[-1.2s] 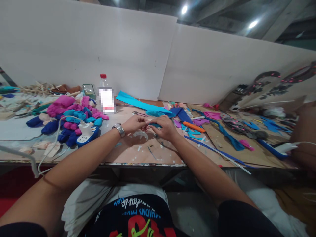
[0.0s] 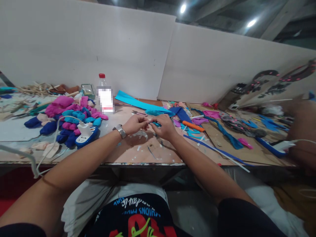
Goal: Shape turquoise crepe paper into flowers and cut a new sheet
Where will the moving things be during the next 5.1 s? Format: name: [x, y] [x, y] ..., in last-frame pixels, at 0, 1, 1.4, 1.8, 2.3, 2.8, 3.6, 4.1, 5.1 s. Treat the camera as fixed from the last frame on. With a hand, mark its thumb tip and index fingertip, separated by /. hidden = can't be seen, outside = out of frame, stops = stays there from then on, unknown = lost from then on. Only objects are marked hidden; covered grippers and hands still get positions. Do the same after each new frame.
left hand: [153, 122]/[149, 126] [148, 122]/[148, 125] [149, 121]/[150, 123] [151, 121]/[149, 126] [151, 124]/[147, 128] [150, 120]/[149, 126] [151, 122]/[149, 122] [149, 122]/[150, 122] [149, 120]/[152, 119]

